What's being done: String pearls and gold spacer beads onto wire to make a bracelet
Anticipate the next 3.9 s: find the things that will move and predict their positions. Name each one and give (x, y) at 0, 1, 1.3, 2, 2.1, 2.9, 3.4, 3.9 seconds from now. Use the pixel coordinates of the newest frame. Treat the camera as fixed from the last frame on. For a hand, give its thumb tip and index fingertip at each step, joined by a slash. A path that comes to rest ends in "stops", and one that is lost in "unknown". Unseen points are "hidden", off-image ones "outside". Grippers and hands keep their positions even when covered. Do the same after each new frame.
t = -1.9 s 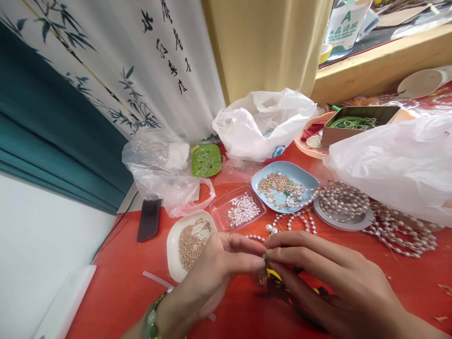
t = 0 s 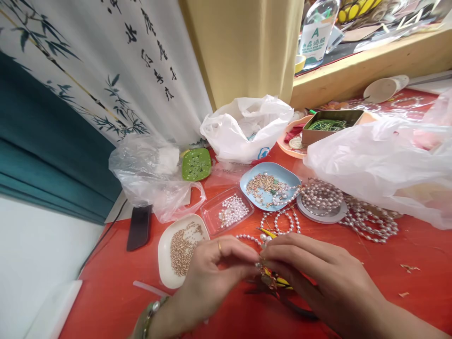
pearl and green bead wire bracelet: (260, 267) (267, 283) (265, 289) (262, 278) (261, 275) (253, 271) (260, 256) (258, 258)
left hand: (260, 269)/(259, 264) (253, 271)/(277, 269) (258, 267)/(278, 267) (252, 260)/(264, 255) (253, 260)/(264, 256) (254, 262)/(260, 259) (255, 257)/(260, 252) (255, 265)/(261, 257)
right hand: (272, 254)/(262, 265) (267, 271)/(264, 280) (266, 272)/(264, 282) (262, 257)/(255, 271) (262, 257)/(255, 271) (263, 261)/(256, 268) (260, 252)/(259, 253) (262, 259)/(262, 263)

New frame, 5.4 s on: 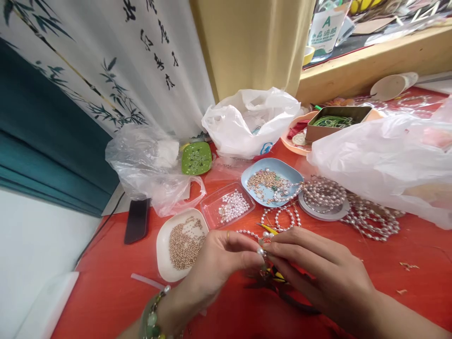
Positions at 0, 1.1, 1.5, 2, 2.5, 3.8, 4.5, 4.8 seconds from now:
pearl and green bead wire bracelet: (262, 255) (262, 252) (262, 248) (262, 249) (263, 254) (269, 270) (270, 278) (271, 279)
left hand: (267, 258)/(262, 252) (258, 255)/(263, 249) (259, 248)/(260, 246) (261, 253)/(262, 251) (265, 260)/(260, 258) (269, 274)/(270, 265) (266, 283)/(267, 275) (271, 289)/(271, 280)
right hand: (276, 253)/(266, 257) (265, 250)/(261, 247) (270, 248)/(274, 253) (274, 250)/(270, 259) (285, 260)/(270, 266) (272, 267)/(277, 275) (274, 270)/(274, 281) (273, 269)/(276, 281)

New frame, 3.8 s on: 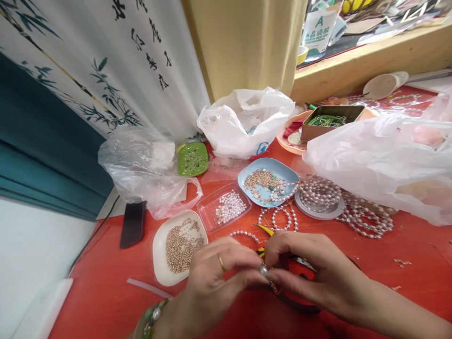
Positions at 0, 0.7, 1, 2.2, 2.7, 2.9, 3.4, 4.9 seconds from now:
pearl and green bead wire bracelet: (265, 272) (266, 281) (267, 281) (263, 270) (252, 254) (243, 239) (248, 239) (246, 276)
left hand: (265, 277)/(266, 268) (262, 286)/(263, 278) (267, 292)/(267, 283) (261, 273)/(272, 266) (240, 226)/(237, 230) (233, 219)/(234, 221) (227, 219)/(226, 216) (244, 258)/(252, 269)
right hand: (268, 269)/(273, 277) (269, 272)/(270, 284) (269, 271)/(272, 284) (287, 280)/(269, 280) (260, 266)/(260, 274) (265, 240)/(261, 242) (275, 220)/(266, 222) (275, 241)/(267, 234)

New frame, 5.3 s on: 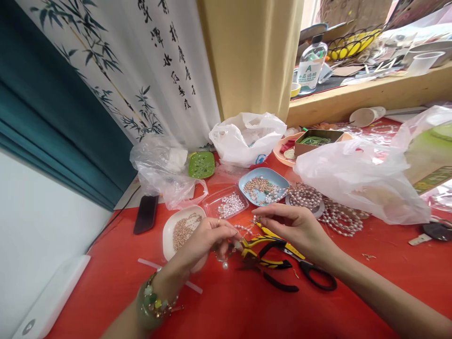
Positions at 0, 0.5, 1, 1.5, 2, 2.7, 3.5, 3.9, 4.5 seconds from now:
pearl and green bead wire bracelet: (237, 242) (234, 240) (236, 242) (241, 244) (242, 240) (246, 240) (249, 242) (254, 240) (255, 243)
left hand: (235, 232)/(240, 240) (237, 230)/(240, 237) (240, 235)/(244, 241) (243, 243)/(241, 247) (239, 239)/(240, 238) (243, 240)/(246, 240) (248, 241)/(250, 244) (255, 238)/(255, 243) (257, 243)/(259, 244)
right hand: (261, 220)/(251, 217) (257, 227)/(253, 228) (261, 227)/(260, 227) (261, 230)/(260, 230) (270, 246)/(266, 243) (267, 231)/(267, 230) (270, 234)/(272, 235) (277, 233)/(271, 233) (263, 250)/(250, 241)

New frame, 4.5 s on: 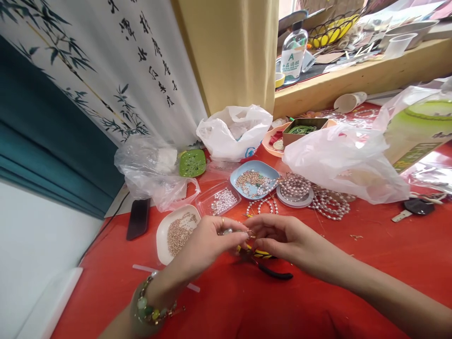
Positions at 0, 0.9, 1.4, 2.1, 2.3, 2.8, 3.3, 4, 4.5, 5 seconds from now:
pearl and green bead wire bracelet: (246, 235) (239, 234) (229, 225) (229, 223) (227, 223) (218, 207) (231, 194) (232, 190) (239, 201) (239, 209)
yellow and black needle-nose pliers: (251, 250) (251, 250) (251, 250) (251, 250) (242, 241) (258, 226) (258, 234) (265, 225) (263, 227) (257, 225)
black-handled pliers: (263, 267) (263, 267) (257, 263) (328, 226) stops
left hand: (248, 235)/(250, 236) (242, 228)/(245, 231) (231, 221)/(232, 224) (232, 221)/(233, 224) (230, 221)/(231, 223) (220, 206)/(222, 209) (226, 193)/(229, 196) (232, 190)/(234, 193) (240, 202)/(241, 206) (242, 211)/(243, 215)
right hand: (253, 242)/(240, 235) (274, 222)/(274, 227) (256, 265)/(246, 242) (300, 246)/(293, 233) (253, 260)/(252, 239) (268, 234)/(272, 255) (264, 256)/(272, 271) (261, 246)/(259, 259) stops

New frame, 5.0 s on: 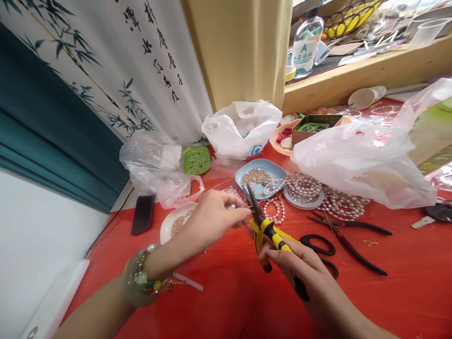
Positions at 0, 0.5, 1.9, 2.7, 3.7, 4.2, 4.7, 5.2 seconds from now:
pearl and green bead wire bracelet: (246, 210) (245, 211) (243, 219) (241, 227) (235, 253) (221, 230) (232, 229) (239, 227)
yellow and black needle-nose pliers: (267, 231) (264, 232) (264, 238) (263, 241) (260, 262) (278, 281) (268, 291) (272, 297)
left hand: (249, 212)/(250, 216) (247, 213)/(248, 217) (249, 221)/(248, 227) (249, 230)/(249, 235) (243, 245)/(243, 247) (225, 225)/(225, 226) (236, 227)/(237, 229) (235, 226)/(236, 227)
right hand: (269, 248)/(264, 261) (268, 248)/(261, 258) (272, 264)/(261, 251) (267, 271)/(259, 252) (282, 301)/(256, 276) (299, 312)/(267, 279) (275, 287)/(267, 275) (253, 230)/(252, 236)

